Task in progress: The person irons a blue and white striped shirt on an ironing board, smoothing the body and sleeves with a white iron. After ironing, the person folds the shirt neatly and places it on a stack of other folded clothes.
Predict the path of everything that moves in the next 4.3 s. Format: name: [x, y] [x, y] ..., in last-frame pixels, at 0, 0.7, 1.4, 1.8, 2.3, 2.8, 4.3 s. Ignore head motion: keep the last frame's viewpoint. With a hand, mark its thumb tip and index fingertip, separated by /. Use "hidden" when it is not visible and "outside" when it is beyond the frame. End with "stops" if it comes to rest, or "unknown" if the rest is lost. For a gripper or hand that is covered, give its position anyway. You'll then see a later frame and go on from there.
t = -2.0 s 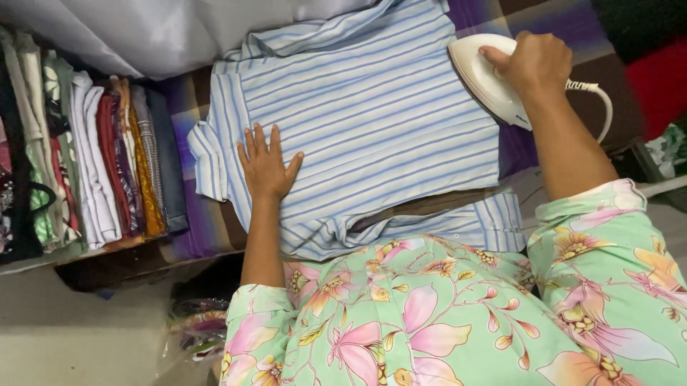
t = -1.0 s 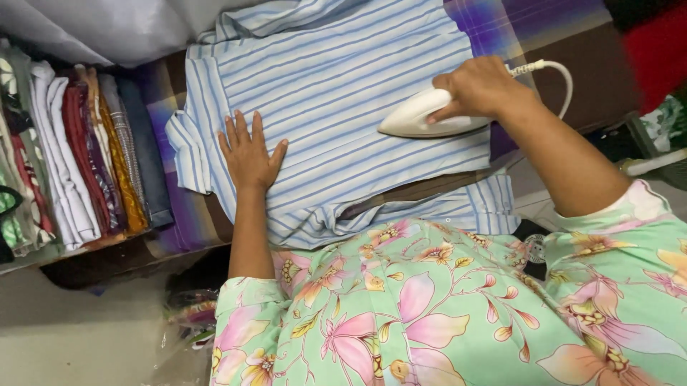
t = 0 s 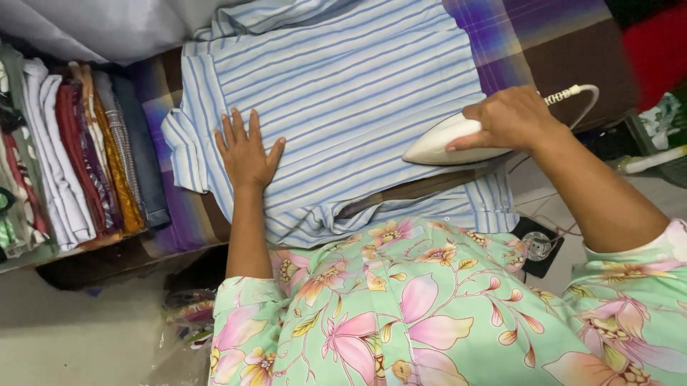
white iron: [466, 136] [486, 92] [505, 34] [450, 37] [513, 14] outside [522, 3]
left hand: [285, 139]/[254, 112] [283, 139]/[254, 112] [284, 139]/[255, 112] [282, 139]/[255, 112] [284, 139]/[256, 111] [282, 138]/[254, 112] [300, 239]/[293, 245]
right hand: [450, 150]/[472, 126] [462, 77]/[504, 76] outside/[527, 8] [424, 3]/[467, 9] outside outside [482, 153]/[499, 140]

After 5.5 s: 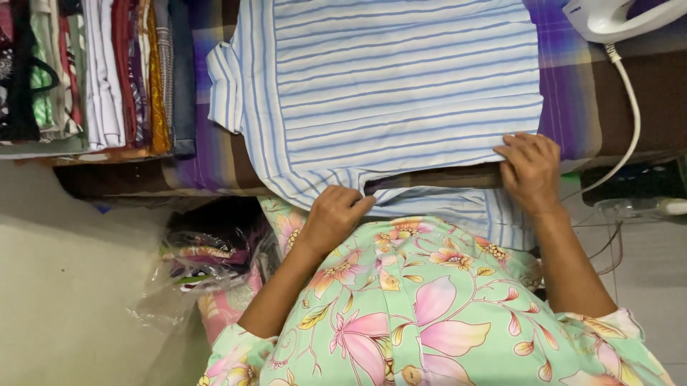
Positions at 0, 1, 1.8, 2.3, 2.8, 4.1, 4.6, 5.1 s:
blue and white striped shirt: [381, 99] [380, 65] [383, 69] [382, 68] [379, 70] [381, 52] [377, 51] [380, 45]
left hand: [366, 200]/[370, 200] [294, 86]/[265, 58] [273, 100]/[252, 110] [220, 126]/[222, 126] [341, 140]/[339, 136] [381, 134]/[391, 125] [369, 134]/[366, 116] [373, 128]/[356, 94]
right hand: [506, 156]/[497, 148] [501, 73]/[523, 85] [517, 72]/[518, 84] [511, 75]/[519, 80] [510, 64]/[519, 79] [416, 136]/[428, 137] [507, 26]/[500, 9] [574, 4]/outside

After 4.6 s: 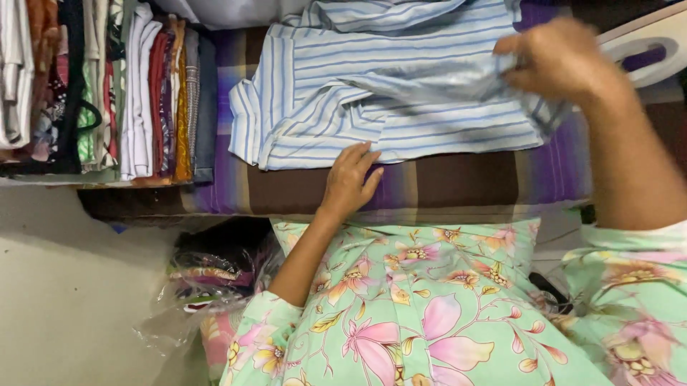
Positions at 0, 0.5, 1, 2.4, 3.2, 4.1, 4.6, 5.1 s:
left hand: [381, 169]/[378, 152] [383, 163]/[368, 130] [318, 160]/[314, 150] [334, 157]/[335, 162] [311, 110]/[310, 103] [292, 128]/[281, 114] [327, 145]/[319, 119] [340, 140]/[327, 112]
right hand: [511, 80]/[504, 64] [572, 68]/[570, 14] [483, 217]/[475, 224] [395, 178]/[406, 155] [379, 96]/[383, 102] [349, 105]/[340, 96] [362, 85]/[365, 82] [367, 97]/[379, 80]

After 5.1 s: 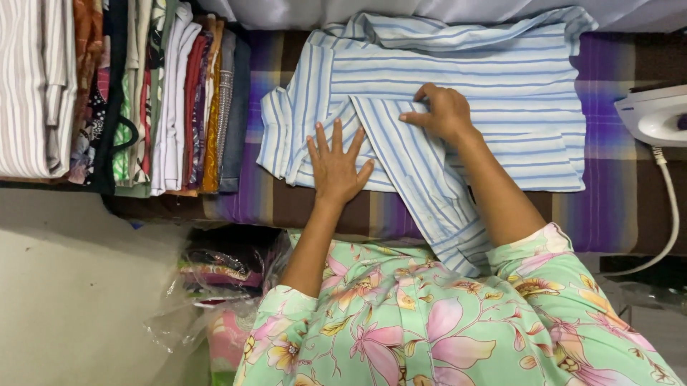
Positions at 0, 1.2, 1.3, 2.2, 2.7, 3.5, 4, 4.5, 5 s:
left hand: [371, 161]/[361, 130] [409, 148]/[403, 116] [410, 150]/[408, 117] [441, 155]/[441, 118] [443, 155]/[443, 118] [407, 127]/[394, 125] [409, 123]/[389, 134] [411, 116]/[402, 108] [452, 152]/[454, 121]
right hand: [404, 118]/[418, 101] [431, 141]/[446, 119] [442, 151]/[453, 130] [470, 198]/[483, 179] [491, 265]/[508, 224] [570, 154]/[557, 166] [564, 155]/[568, 170] [563, 155]/[558, 164] [564, 158]/[558, 164]

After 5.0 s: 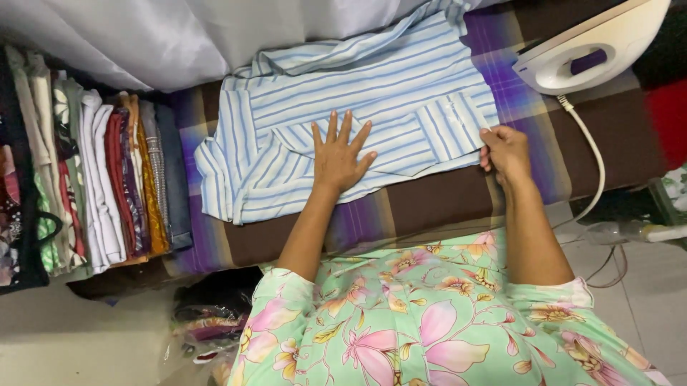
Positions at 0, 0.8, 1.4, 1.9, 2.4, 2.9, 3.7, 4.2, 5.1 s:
blue and white striped shirt: [352, 124] [352, 122] [350, 125] [344, 125] [340, 142] [340, 147] [347, 145] stops
left hand: [376, 153]/[370, 124] [378, 152]/[369, 122] [326, 74]/[322, 44] [310, 45]/[308, 43] [310, 110]/[309, 117] [334, 176]/[325, 175] [234, 141]/[223, 140] [235, 155]/[219, 142] [322, 130]/[306, 120]
right hand: [483, 129]/[480, 136] [441, 145]/[448, 126] [409, 43]/[407, 39] [433, 49]/[423, 41] [448, 95]/[449, 99] [445, 104]/[444, 105] [444, 104]/[442, 104] [452, 102]/[449, 109] [444, 113]/[440, 112]

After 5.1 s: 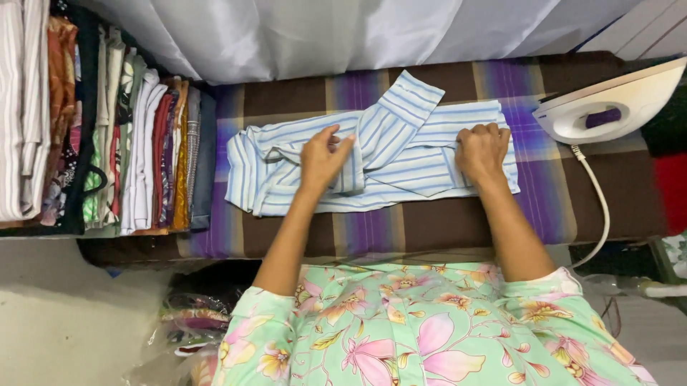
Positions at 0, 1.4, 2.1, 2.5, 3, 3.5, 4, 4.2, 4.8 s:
left hand: [353, 138]/[339, 127] [272, 164]/[264, 153] [267, 134]/[260, 137] [260, 127]/[259, 125] [248, 208]/[250, 204] [260, 214]/[265, 212] [263, 218]/[265, 221] [263, 217]/[257, 221] [292, 183]/[299, 173]
right hand: [465, 142]/[462, 141] [384, 305]/[378, 308] [347, 311]/[356, 309] [346, 297]/[357, 291] [329, 206]/[325, 201] [276, 154]/[273, 146] [274, 173]/[273, 149] [275, 171]/[270, 144] [485, 178]/[487, 177]

